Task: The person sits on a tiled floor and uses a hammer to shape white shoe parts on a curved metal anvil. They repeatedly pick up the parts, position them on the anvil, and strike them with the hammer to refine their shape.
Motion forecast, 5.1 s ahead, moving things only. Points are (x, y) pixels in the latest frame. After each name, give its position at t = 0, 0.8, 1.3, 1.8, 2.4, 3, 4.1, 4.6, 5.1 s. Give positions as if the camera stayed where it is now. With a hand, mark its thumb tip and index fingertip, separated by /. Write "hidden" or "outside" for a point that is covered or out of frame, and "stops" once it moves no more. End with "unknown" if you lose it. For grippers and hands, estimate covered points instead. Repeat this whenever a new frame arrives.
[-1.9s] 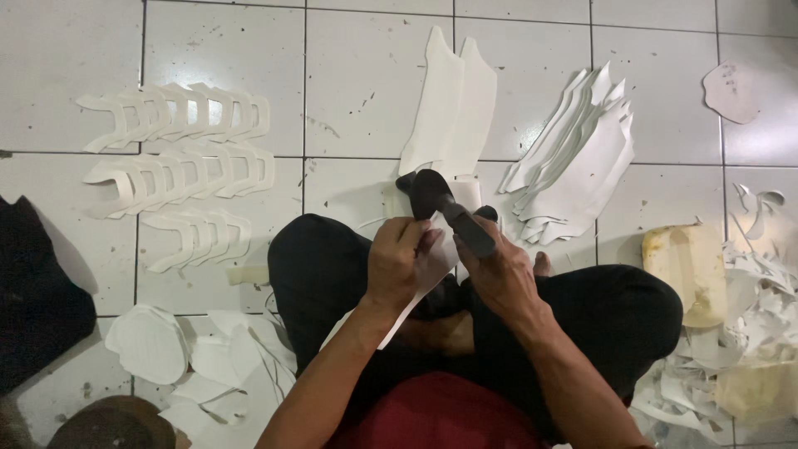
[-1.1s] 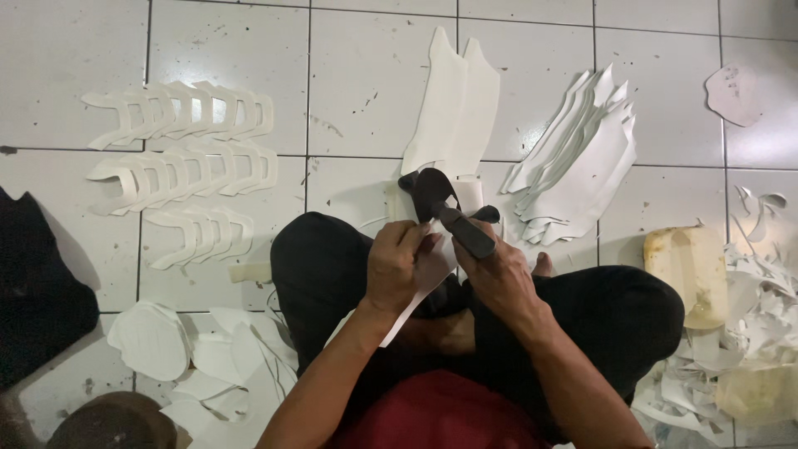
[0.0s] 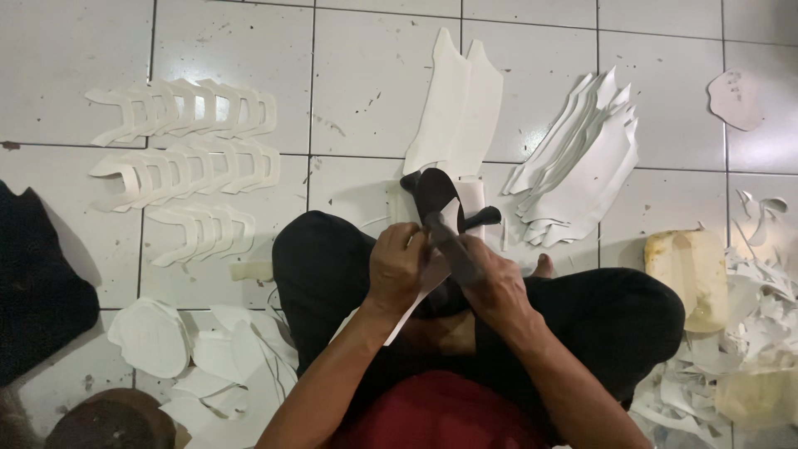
dark cobbler's hammer: (459, 247) (523, 234) (670, 151) (489, 226) (491, 220) (478, 221) (482, 219) (473, 226) (476, 234)
long white shoe part: (429, 269) (459, 259) (548, 181) (455, 212) (459, 213) (452, 215) (458, 214) (464, 202) (468, 205)
left hand: (432, 234)/(425, 240) (457, 244)/(461, 232) (453, 233)/(454, 222) (447, 217)/(440, 209) (443, 212)/(445, 209) (440, 213)/(441, 212) (446, 211)/(449, 214) (443, 222)/(439, 218) (439, 224)/(442, 221)
right hand: (456, 264)/(461, 243) (460, 257)/(486, 249) (631, 140)/(647, 146) (475, 244)/(487, 243) (478, 236)/(497, 239) (469, 234)/(482, 222) (472, 231)/(487, 223) (467, 244)/(478, 234) (474, 242)/(480, 234)

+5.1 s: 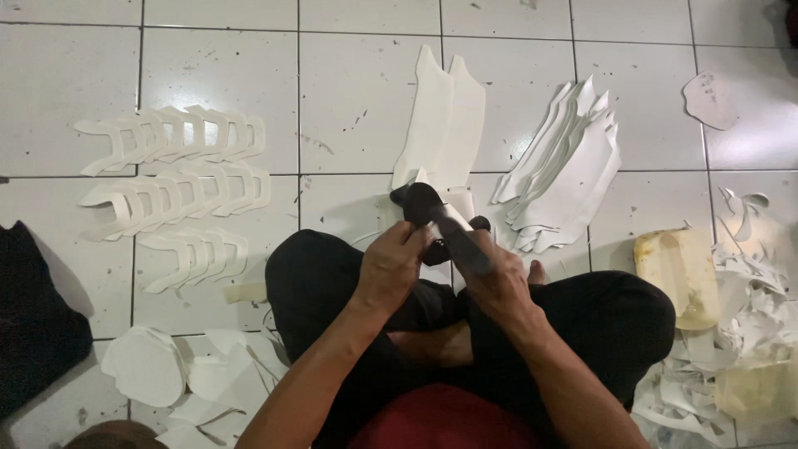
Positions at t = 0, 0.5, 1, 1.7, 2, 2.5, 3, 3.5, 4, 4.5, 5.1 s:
dark cobbler's hammer: (465, 244) (476, 235) (461, 243) (464, 244) (459, 243) (450, 255) (450, 253) (437, 267) (477, 255) (545, 275) (626, 283)
long white shoe part: (455, 217) (446, 223) (459, 216) (458, 218) (456, 218) (453, 222) (454, 222) (447, 221) (443, 218) (478, 246) (516, 299)
left hand: (428, 236)/(431, 233) (442, 231)/(435, 227) (432, 235)/(430, 238) (428, 235)/(424, 242) (431, 238)/(423, 242) (427, 246)/(419, 249) (427, 246)/(423, 242) (423, 254)/(417, 253) (435, 249)/(437, 227) (500, 264)/(495, 258) (549, 327)/(531, 290)
right hand: (463, 253)/(469, 244) (464, 244)/(476, 238) (461, 255)/(470, 244) (455, 255)/(469, 245) (453, 262)/(464, 248) (453, 274)/(456, 253) (454, 275)/(458, 258) (458, 277)/(455, 261) (460, 273)/(469, 274) (497, 286)/(526, 272) (572, 288)/(590, 287)

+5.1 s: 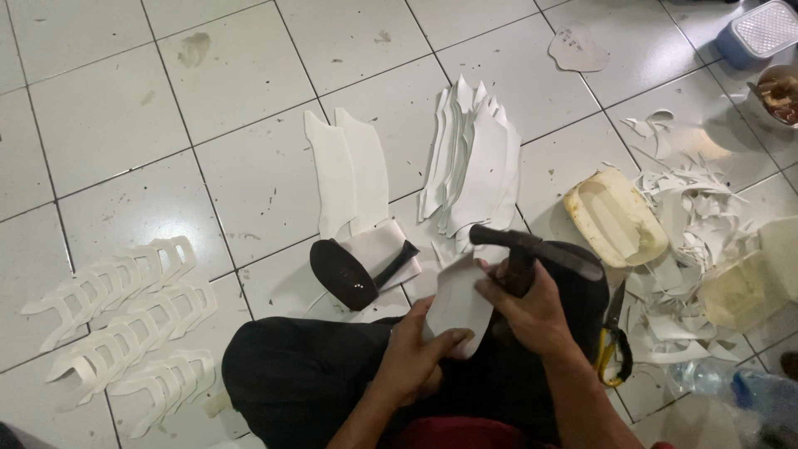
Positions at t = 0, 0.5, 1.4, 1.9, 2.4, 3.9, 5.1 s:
dark cobbler's hammer: (522, 259) (592, 104) (513, 171) (507, 165) (497, 166) (508, 198) (422, 271)
long white shoe part: (459, 306) (505, 169) (493, 161) stops
long white shoe part: (332, 175) (332, 175) (332, 175) (332, 175) (339, 149) (470, 209) (365, 354)
dark curved metal anvil: (345, 273) (345, 273) (345, 273) (345, 273) (345, 273) (361, 290) (341, 281)
left hand: (466, 331)/(450, 298) (449, 295)/(431, 261) (359, 180)/(340, 173) (353, 193)/(341, 162) (349, 134)/(350, 124) (351, 282)/(353, 272) (348, 383)/(323, 359)
right hand: (479, 283)/(495, 276) (559, 110)/(575, 104) (491, 166)/(495, 171) (485, 161)/(488, 169) (476, 155)/(478, 167) (477, 205)/(488, 202) (409, 298)/(410, 292)

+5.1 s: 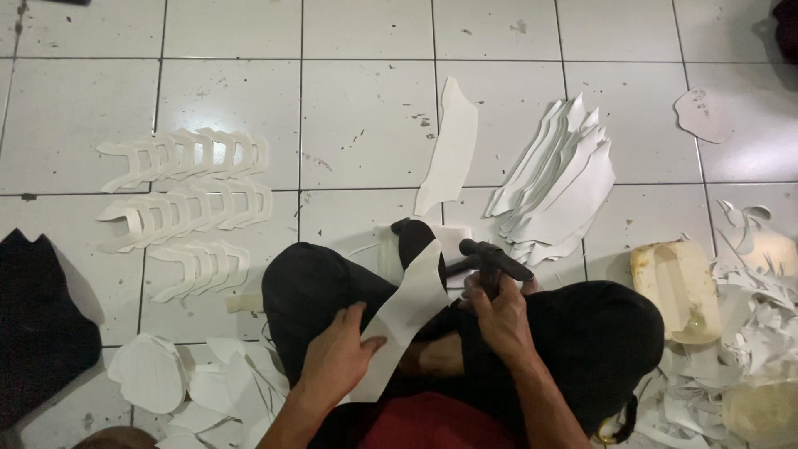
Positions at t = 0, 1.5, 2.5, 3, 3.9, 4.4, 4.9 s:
dark cobbler's hammer: (494, 264) (472, 258) (461, 263) (467, 273) (468, 279) (454, 254) (456, 253)
left hand: (382, 337)/(364, 306) (422, 268)/(437, 251) (430, 264)/(428, 263) (432, 264)/(425, 261) (428, 270)/(423, 270) (424, 251)/(422, 250) (425, 256)/(419, 260)
right hand: (471, 284)/(472, 279) (462, 279)/(475, 269) (457, 285)/(464, 263) (456, 285)/(466, 270) (457, 287)/(465, 276) (453, 273)/(460, 260) (450, 276)/(463, 264)

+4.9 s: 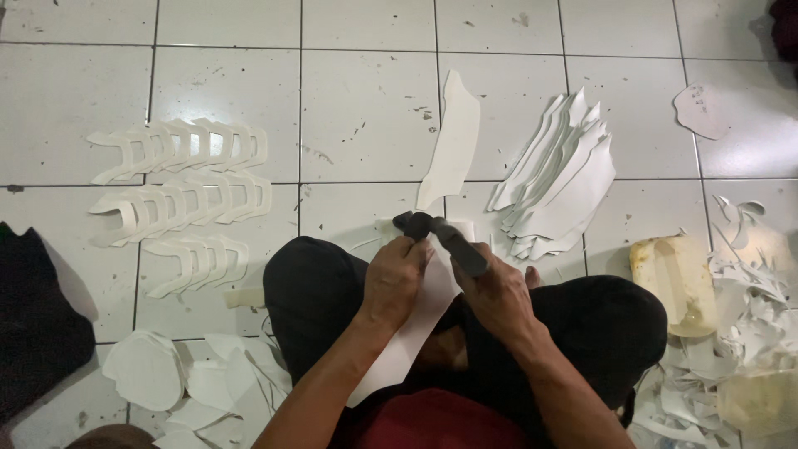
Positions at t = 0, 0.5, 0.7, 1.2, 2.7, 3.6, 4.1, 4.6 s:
dark cobbler's hammer: (461, 247) (457, 249) (466, 248) (453, 252) (452, 269) (503, 267) (585, 228) (524, 235)
long white shoe part: (418, 318) (418, 318) (417, 319) (415, 320) (416, 320) (430, 303) (503, 255) (442, 238)
left hand: (430, 250)/(423, 254) (430, 252)/(421, 246) (427, 252)/(420, 253) (426, 254)/(414, 248) (424, 255)/(417, 256) (422, 286)/(408, 252) (451, 314)/(452, 305) (429, 249)/(419, 241)
right hand: (455, 269)/(468, 258) (457, 274)/(464, 258) (461, 264)/(466, 250) (454, 276)/(460, 259) (454, 291)/(455, 272) (477, 284)/(478, 267) (533, 233)/(554, 223) (502, 253)/(514, 265)

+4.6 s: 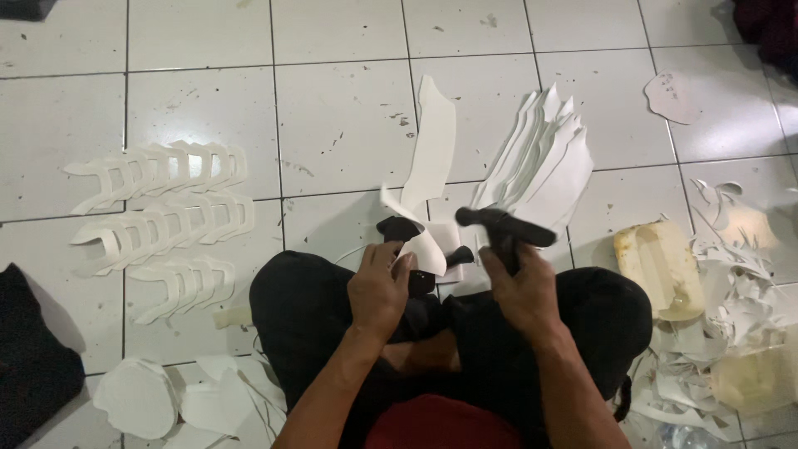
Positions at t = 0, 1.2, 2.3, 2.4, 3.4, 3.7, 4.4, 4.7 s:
dark cobbler's hammer: (503, 234) (443, 252) (444, 246) (448, 247) (446, 262) (445, 250) (439, 265) (456, 260)
long white shoe part: (423, 243) (418, 248) (419, 239) (420, 238) (421, 224) (425, 219) (430, 229) (425, 220)
left hand: (410, 255)/(401, 248) (407, 259)/(406, 252) (413, 258)/(410, 256) (414, 257)/(412, 255) (412, 262)/(406, 264) (424, 252)/(415, 250) (419, 261)/(414, 261) (417, 263)/(412, 268)
right hand: (482, 254)/(495, 264) (435, 273)/(446, 244) (442, 264)/(451, 246) (443, 262)/(452, 245) (444, 278)/(449, 263) (446, 268)/(452, 253) (440, 286)/(448, 271) (451, 273)/(459, 263)

